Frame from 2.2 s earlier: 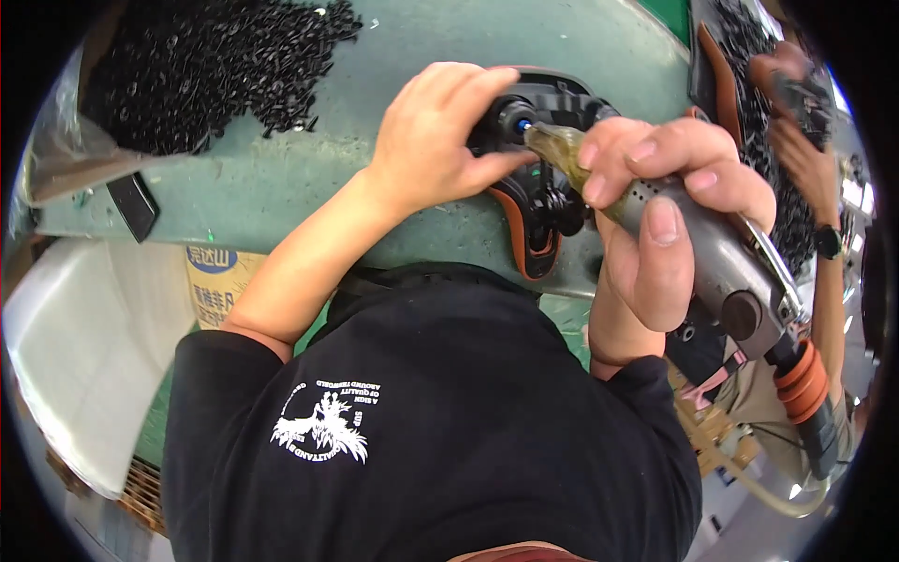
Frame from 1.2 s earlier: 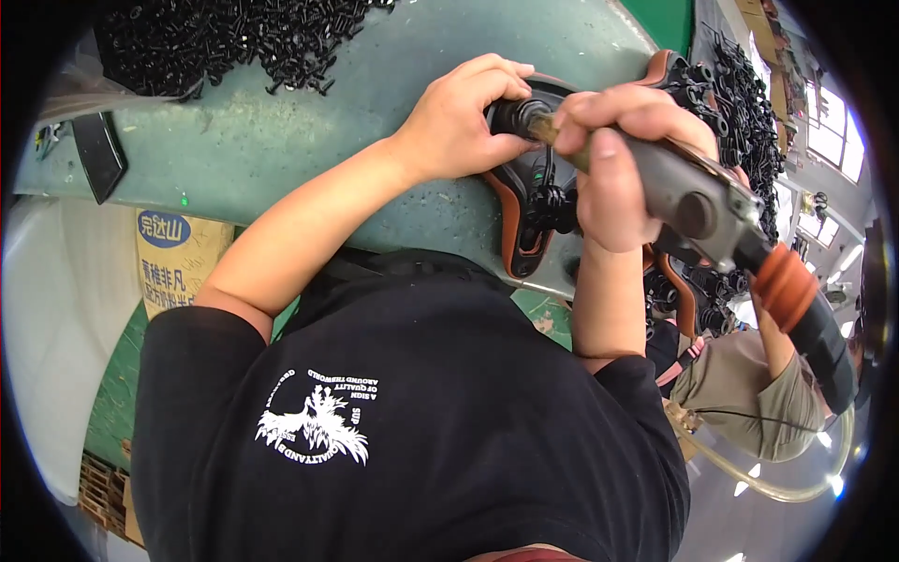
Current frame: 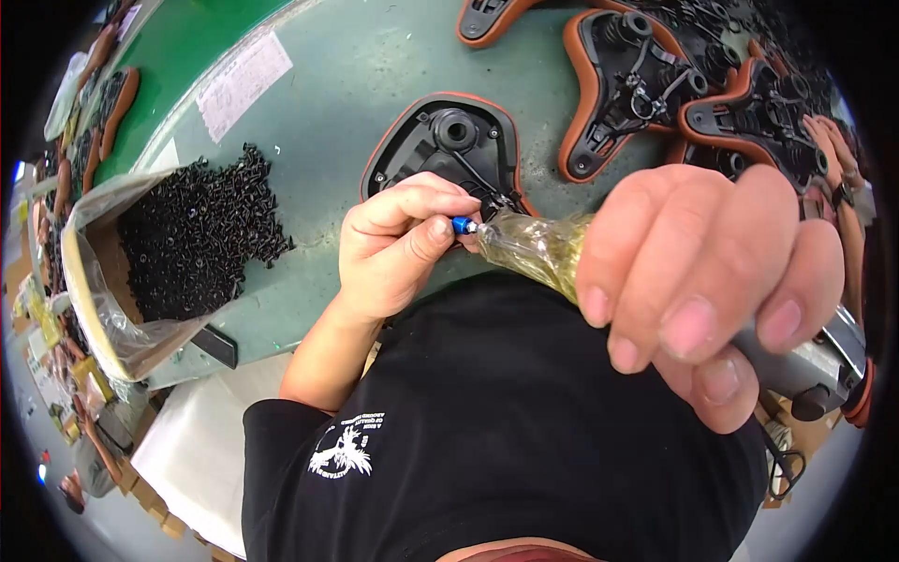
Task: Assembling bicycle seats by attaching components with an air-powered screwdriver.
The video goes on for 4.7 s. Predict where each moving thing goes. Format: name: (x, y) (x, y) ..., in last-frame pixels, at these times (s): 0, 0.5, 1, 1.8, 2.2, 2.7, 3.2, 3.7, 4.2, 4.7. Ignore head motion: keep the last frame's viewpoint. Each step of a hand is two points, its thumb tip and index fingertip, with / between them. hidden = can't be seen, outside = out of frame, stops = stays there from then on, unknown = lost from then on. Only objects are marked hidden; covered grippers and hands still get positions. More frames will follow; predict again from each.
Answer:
air-powered screwdriver: (716, 316) (746, 315) (664, 205) (566, 132) outside (544, 122) (723, 259) (679, 371) (591, 270) (397, 244)
brown and black bicycle seat: (447, 162) (447, 162) (467, 191) (474, 189) (169, 84) (134, 83) (134, 83) hidden hidden hidden
brown and black bicycle seat: (492, 14) (492, 14) (492, 14) (492, 14) outside (444, 87) (450, 157) (450, 157) (459, 160) (466, 159)
left hand: (437, 229)/(463, 207) (437, 156)/(431, 76) (458, 157)/(457, 125) (459, 151)/(456, 115) (146, 120)/(148, 118) (274, 171)/(267, 169) (284, 165)/(284, 159) (422, 247)/(430, 225) (426, 149)/(401, 121) (438, 147)/(408, 123)
right hand: (687, 398)/(787, 339) (669, 262)/(767, 216) (555, 171)/(580, 112) (463, 133)/(433, 80) outside (520, 160)/(511, 130) (694, 295)/(718, 200) (658, 441)/(756, 371) (542, 271)/(555, 198) (360, 232)/(329, 189)

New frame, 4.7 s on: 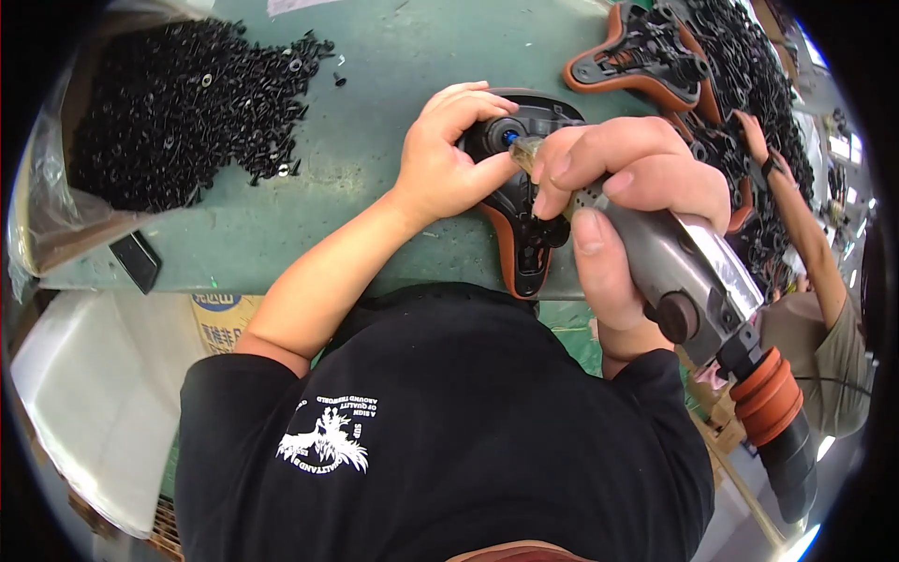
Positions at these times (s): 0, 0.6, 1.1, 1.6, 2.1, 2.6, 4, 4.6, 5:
air-powered screwdriver: (674, 267) (669, 268) (745, 340) (752, 366) (760, 333) (726, 279) (655, 94) (615, 247) (749, 364)
brown and black bicycle seat: (523, 176) (523, 186) (531, 176) (531, 176) (543, 197) (558, 202) hidden hidden hidden
brown and black bicycle seat: (639, 59) (639, 59) (639, 59) (639, 59) (639, 59) (639, 59) (658, 53) (538, 166) (538, 166)
left hand: (512, 154)/(501, 118) (502, 189)/(492, 142) (445, 109)/(450, 101) (580, 260)/(590, 245) (530, 161)/(570, 136) (545, 175)/(564, 148) (318, 29)/(311, 9) (327, 57)/(315, 52) (509, 192)/(527, 182)
right hand: (572, 220)/(622, 183) (565, 236)/(598, 184) (736, 364)/(787, 339) (727, 391)/(769, 374) (727, 304)/(768, 297) (678, 228)/(719, 217) (638, 71)/(640, 70) (584, 269)/(586, 248) (738, 380)/(782, 358)

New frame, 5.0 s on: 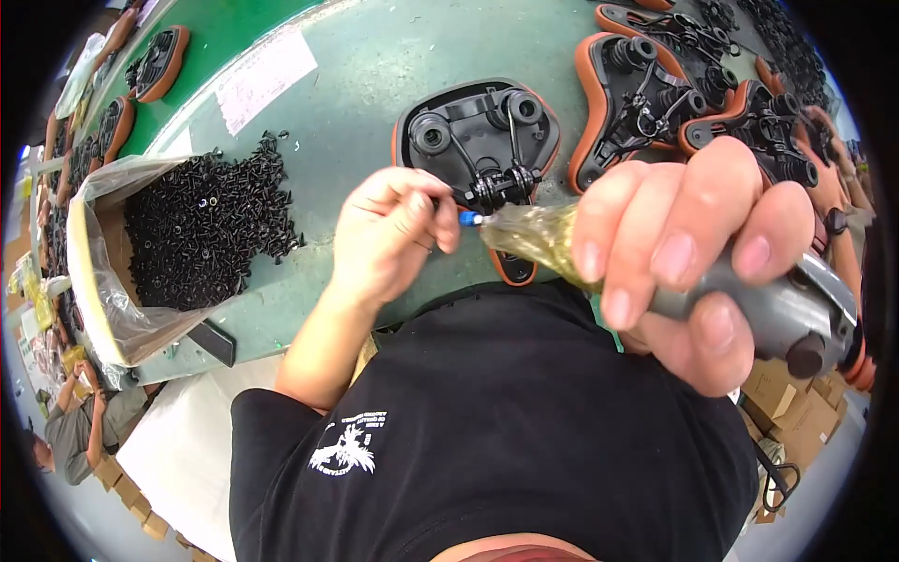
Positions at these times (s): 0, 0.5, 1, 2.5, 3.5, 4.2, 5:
air-powered screwdriver: (716, 288) (713, 296) (698, 322) (463, 117) (750, 271) (748, 228) (630, 134)
brown and black bicycle seat: (478, 155) (478, 155) (478, 155) (484, 171) (500, 152) (500, 152) (487, 189)
left hand: (414, 199)/(431, 181) (468, 237)/(476, 211) (462, 223)/(484, 189) (466, 145)/(441, 114) (496, 209)/(521, 191) (474, 134)/(500, 72) (504, 156)/(513, 122)
right hand: (716, 318)/(774, 256) (677, 333)/(737, 283) (658, 368)/(719, 335) (393, 140)/(379, 109) (753, 320)/(804, 260) (692, 226)/(758, 172) (527, 126)/(536, 100)

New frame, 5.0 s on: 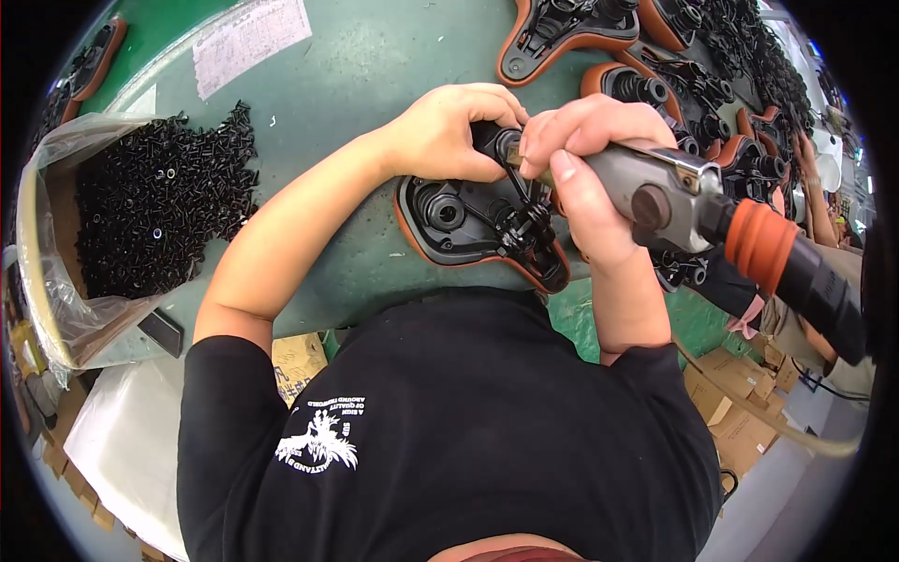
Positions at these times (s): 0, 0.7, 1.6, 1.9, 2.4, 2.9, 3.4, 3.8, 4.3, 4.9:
air-powered screwdriver: (653, 194) (611, 76) (694, 276) (706, 352) (711, 344) (708, 347) (589, 270) (533, 245) (578, 323) (721, 368)
brown and black bicycle seat: (478, 204) outside outside hidden hidden hidden hidden hidden hidden hidden
brown and black bicycle seat: (569, 31) (587, 16) (462, 165) (462, 165) (462, 165) (462, 165) (459, 179) (468, 174) stops
small black screw: hidden hidden (302, 137) (395, 210) (442, 252) (583, 239) hidden hidden hidden hidden
left hand: (494, 169)/(509, 136) (227, 102)/(214, 90) (306, 147)/(296, 138) (389, 228)/(394, 191) (441, 264)/(458, 233) (414, 188)/(383, 113) (422, 169)/(401, 126) (425, 163)/(402, 128) (411, 224)/(388, 185) (458, 221)/(477, 210)
right hand: (552, 160)/(572, 140) (584, 54)/(591, 51) (643, 287)/(656, 245) (683, 379)/(749, 357) (663, 367)/(734, 329) (651, 336)/(736, 318) (487, 231)/(527, 193) (427, 208)/(441, 179) (511, 316)/(524, 270) (709, 411)/(769, 393)

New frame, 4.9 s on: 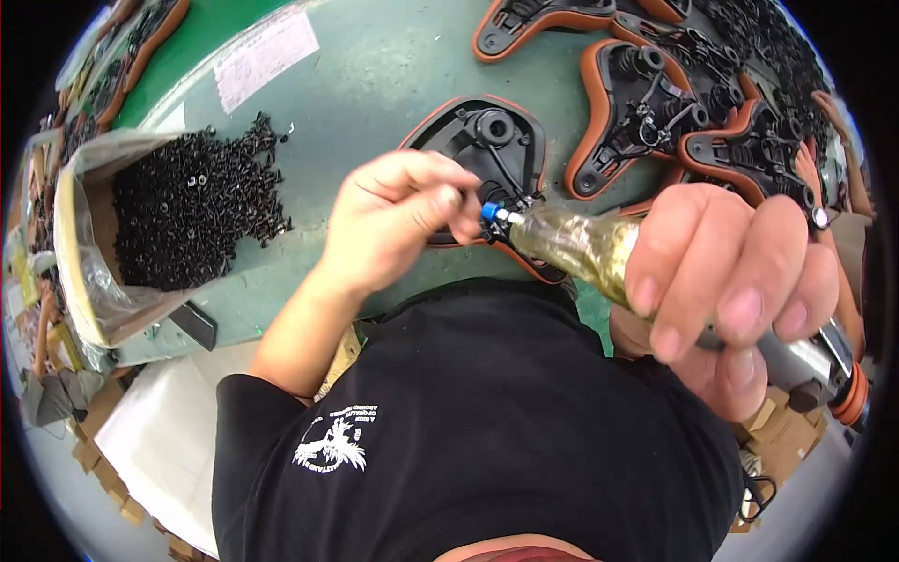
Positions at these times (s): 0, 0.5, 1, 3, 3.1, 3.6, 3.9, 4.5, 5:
air-powered screwdriver: (723, 320) (757, 329) (667, 222) (579, 138) (566, 149) (458, 240) (539, 300) (716, 294) (520, 116)
brown and black bicycle seat: (478, 166) (478, 166) (472, 191) (159, 37) (159, 37) (159, 37) (159, 37) (159, 37) hidden
brown and black bicycle seat: (541, 21) (541, 21) (541, 21) (541, 21) (541, 21) (541, 21) (541, 21) (541, 21) (459, 151)
left hand: (445, 197)/(462, 184) (510, 237)/(529, 181) (476, 155)/(496, 123) (304, 158)/(299, 160) (346, 165)/(337, 164) (409, 213)/(424, 195) (410, 210)/(436, 202) (396, 153)/(362, 85) (418, 133)/(390, 88)
right hand: (718, 381)/(788, 347) (695, 344)/(766, 324) (565, 184)/(593, 149) (554, 181)/(541, 149) (594, 167)/(571, 125) (585, 213)/(533, 130) (566, 355)/(607, 243) (617, 285)/(714, 244) (417, 116)/(417, 54)

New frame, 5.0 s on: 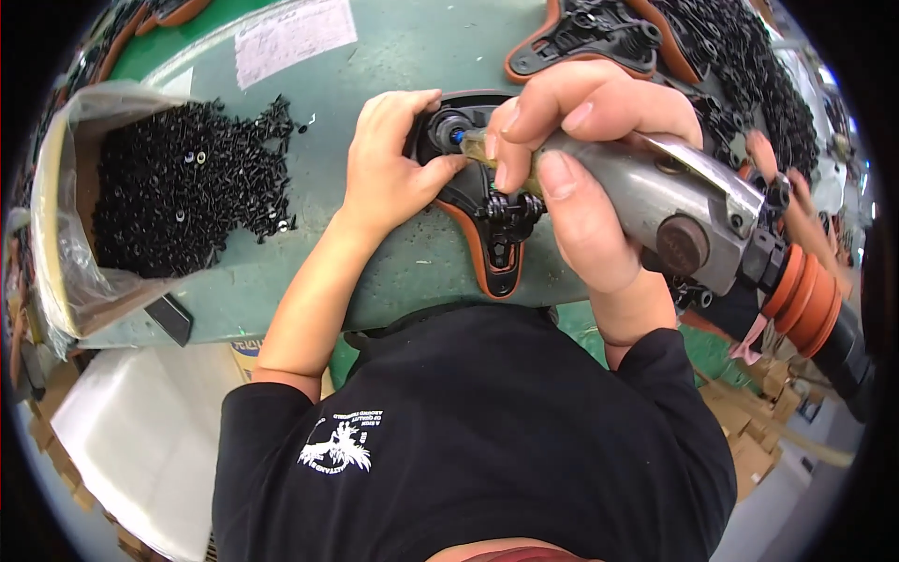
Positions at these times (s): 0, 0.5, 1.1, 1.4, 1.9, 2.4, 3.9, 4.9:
air-powered screwdriver: (653, 204) (553, 169) (652, 313) (720, 329) (758, 362) (751, 310) (654, 181) (593, 66)
brown and black bicycle seat: (485, 176) (496, 182) (489, 194) (489, 194) (489, 194) (492, 206) (501, 216) hidden
left hand: (451, 151)/(439, 101) (466, 155)/(443, 121) (324, 153)/(309, 140) (313, 121)/(310, 119) (541, 260)/(558, 245) (486, 173)/(508, 115) (519, 178)/(511, 140) (291, 173)/(279, 157)
right hand: (546, 162)/(585, 114) (445, 148)/(459, 117) (612, 317)/(655, 281) (684, 332)/(736, 303) (752, 348)/(798, 320) (758, 310)/(785, 292) (578, 142)/(610, 121) (559, 54)/(568, 47)

